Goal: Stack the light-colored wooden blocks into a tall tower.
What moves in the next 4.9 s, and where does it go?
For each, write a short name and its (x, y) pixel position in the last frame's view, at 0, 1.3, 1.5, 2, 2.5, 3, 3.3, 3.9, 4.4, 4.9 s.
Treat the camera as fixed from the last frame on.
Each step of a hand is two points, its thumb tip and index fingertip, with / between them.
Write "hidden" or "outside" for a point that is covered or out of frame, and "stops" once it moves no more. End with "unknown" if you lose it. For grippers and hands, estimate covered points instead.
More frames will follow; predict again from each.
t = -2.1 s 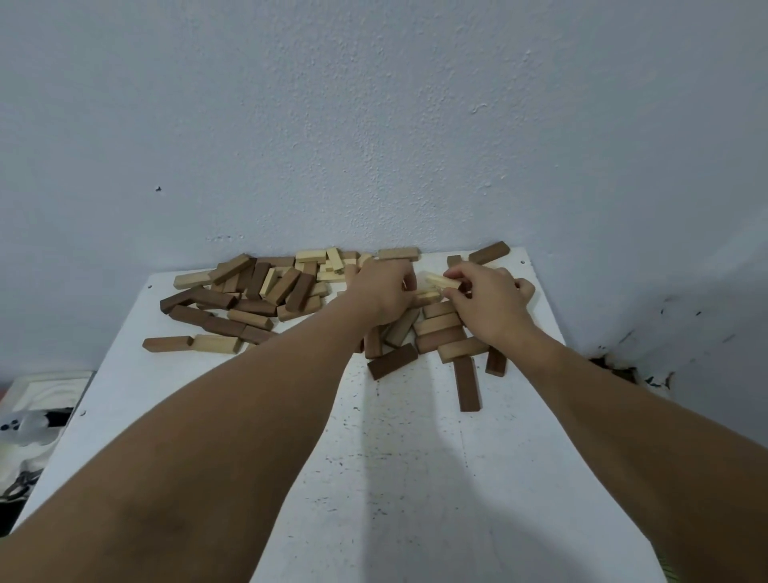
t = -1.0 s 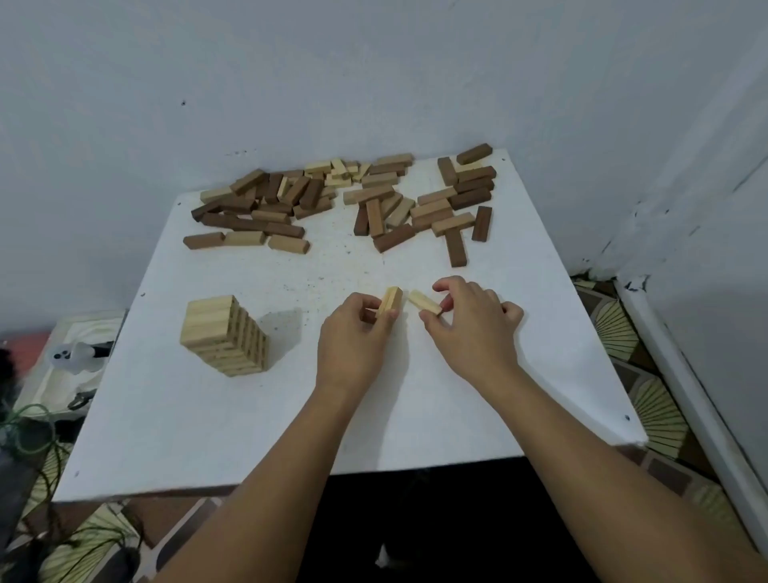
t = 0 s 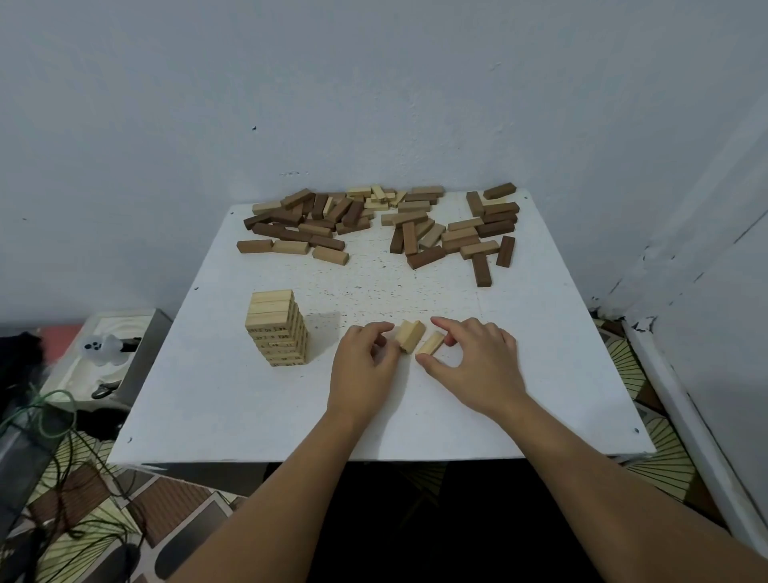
pair of light wooden blocks: (409, 335) (413, 339) (413, 339) (411, 345) (417, 332) (373, 258) (293, 267) (255, 301) stops
light wooden block: (431, 343) (432, 342) (432, 341) (430, 346) (434, 333) (394, 260) (313, 267) (273, 299) stops
left hand: (396, 338)/(395, 328) (416, 355)/(400, 310) (412, 364)/(412, 312) (415, 365)/(418, 331) (420, 348)/(427, 321) (381, 280)/(383, 227) (309, 295)/(311, 240) (260, 318)/(266, 277) (261, 324)/(265, 284) (258, 328)/(264, 289)
right hand: (421, 350)/(434, 317) (423, 356)/(431, 314) (427, 358)/(432, 317) (421, 359)/(425, 322) (428, 348)/(427, 310) (384, 281)/(387, 233) (311, 287)/(311, 242) (270, 317)/(272, 278) (270, 320)/(271, 280) (263, 322)/(270, 282)

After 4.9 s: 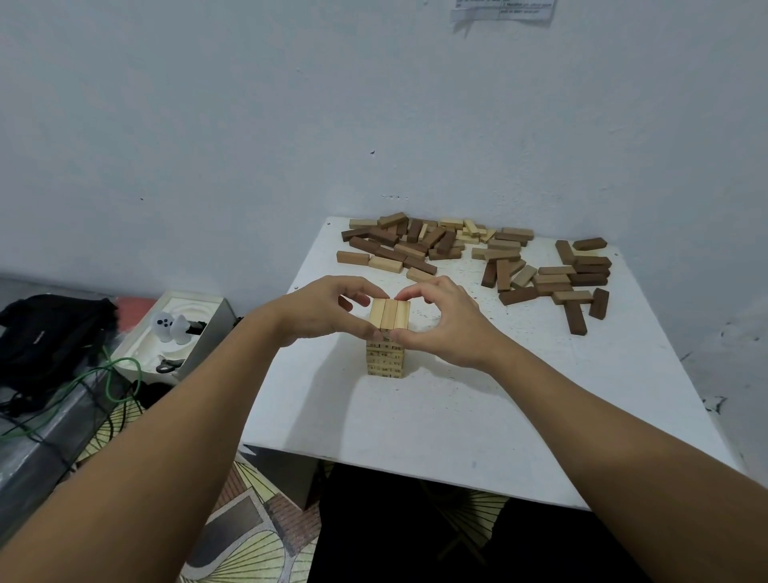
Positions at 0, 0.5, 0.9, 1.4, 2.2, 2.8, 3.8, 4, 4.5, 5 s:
left hand: (382, 336)/(389, 302) (369, 303)/(364, 268) (334, 267)/(370, 287) (342, 271)/(382, 288) (351, 288)/(373, 285) (375, 340)/(388, 300) (377, 344)/(389, 307) (368, 343)/(370, 286) (333, 279)/(376, 300) (346, 289)/(409, 307)
right hand: (388, 332)/(394, 296) (424, 295)/(416, 274) (425, 298)/(395, 305) (417, 293)/(375, 327) (410, 301)/(402, 280) (386, 334)/(394, 295) (384, 334)/(391, 298) (415, 300)/(408, 285) (425, 304)/(388, 307) (421, 302)/(370, 326)

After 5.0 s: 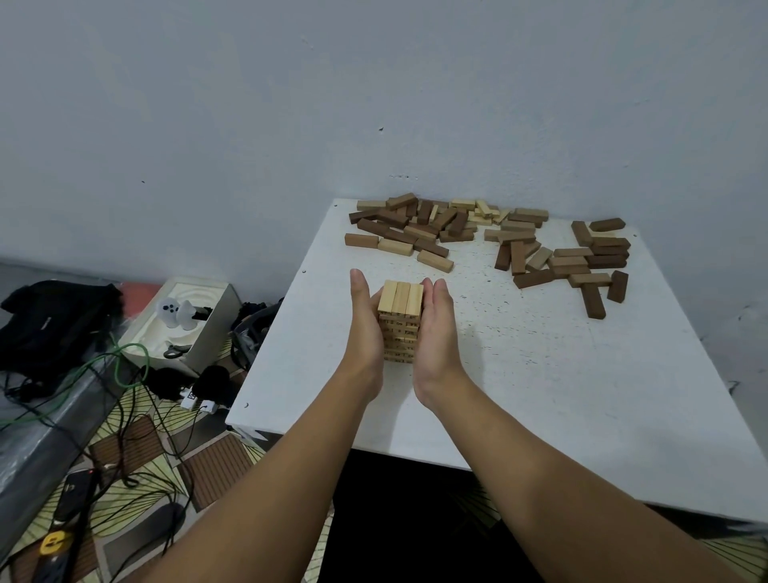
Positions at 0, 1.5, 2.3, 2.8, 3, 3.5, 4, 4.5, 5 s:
pair of light wooden blocks: (484, 208) (484, 208) (484, 208) (484, 208) (484, 208) (484, 208) (494, 209) (495, 216) (494, 220)
light wooden block: (604, 234) (604, 234) (604, 234) (604, 234) (604, 234) (593, 235) (583, 236) (570, 242) (571, 239)
left hand: (359, 271)/(423, 290) (357, 254)/(412, 285) (361, 225)/(381, 240) (527, 212)/(527, 214) (553, 237)/(554, 238) (532, 229)/(524, 224) (502, 217)/(492, 219) (499, 220)/(488, 217) (501, 221)/(486, 216)
right hand: (437, 285)/(386, 310) (441, 276)/(412, 273) (479, 260)/(441, 253) (565, 266)/(553, 264) (598, 268)/(582, 262) (611, 241)/(600, 234) (607, 240)/(589, 224) (580, 235)/(575, 236) (574, 232)/(572, 236)

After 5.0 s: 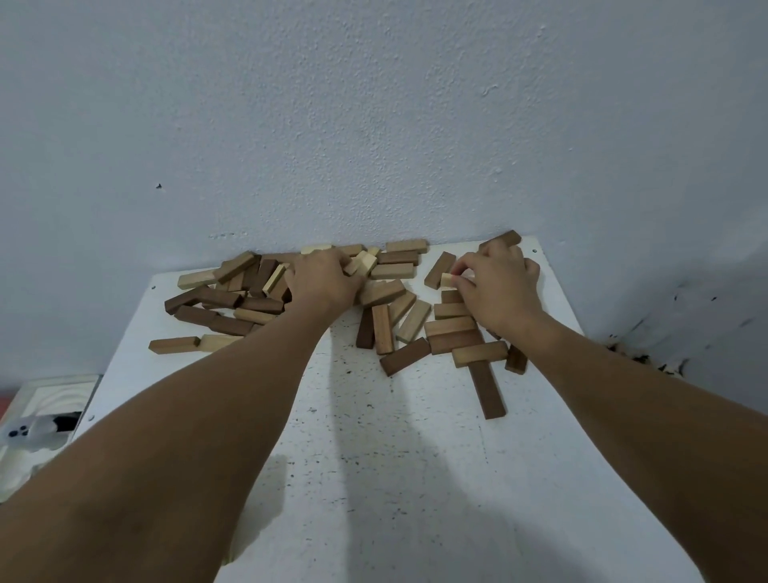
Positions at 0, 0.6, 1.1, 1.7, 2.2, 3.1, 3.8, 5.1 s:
pair of light wooden blocks: (360, 264) (366, 257) (391, 381) (389, 518) (388, 515) (394, 509) (391, 517) (387, 501)
light wooden block: (451, 280) (423, 281) (445, 396) (421, 524) (422, 520) (419, 526) (414, 537) (385, 535)
left hand: (364, 269)/(349, 262) (378, 269)/(357, 264) (405, 397)/(386, 397) (387, 533)/(388, 511) (385, 538)/(368, 499) (387, 533)/(378, 497) (379, 538)/(368, 495) (372, 542)/(359, 493)
right hand: (453, 272)/(454, 274) (422, 271)/(427, 281) (452, 378)/(455, 374) (421, 501)/(423, 476) (418, 511)/(431, 487) (409, 517)/(419, 486) (412, 515)/(418, 485) (413, 527)/(413, 466)

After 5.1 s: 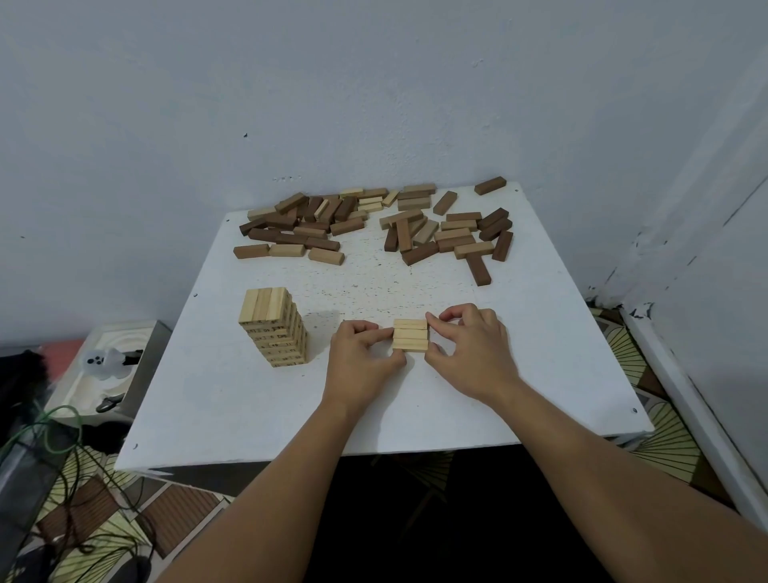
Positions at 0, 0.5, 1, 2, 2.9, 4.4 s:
pair of light wooden blocks: (410, 329) (410, 329) (410, 330) (411, 328) (411, 330) (247, 291)
light wooden block: (410, 345) (410, 344) (410, 345) (410, 344) (409, 344) (245, 308)
left hand: (402, 347)/(392, 325) (400, 348)/(392, 320) (402, 348)/(388, 324) (404, 347)/(377, 303) (408, 347)/(404, 315) (243, 313)/(245, 278)
right hand: (429, 340)/(428, 310) (430, 336)/(428, 309) (433, 338)/(432, 334) (423, 350)/(431, 303) (423, 347)/(424, 310) (264, 312)/(262, 272)

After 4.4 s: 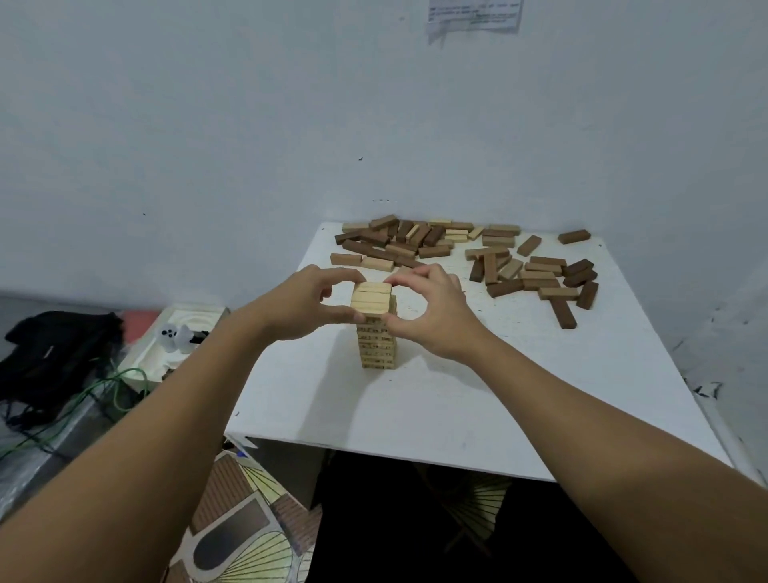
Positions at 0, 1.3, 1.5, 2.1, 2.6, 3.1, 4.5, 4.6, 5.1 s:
left hand: (364, 312)/(369, 282) (365, 324)/(366, 281) (366, 325)/(369, 285) (366, 324)/(363, 276) (325, 259)/(360, 276) (332, 263)/(372, 280) (329, 269)/(371, 279) stops
right hand: (382, 314)/(384, 280) (387, 320)/(390, 283) (385, 321)/(391, 280) (383, 316)/(394, 275) (409, 282)/(376, 283) (403, 280)/(373, 293) (397, 279)/(362, 295) (396, 281)/(362, 298) (408, 281)/(379, 281)

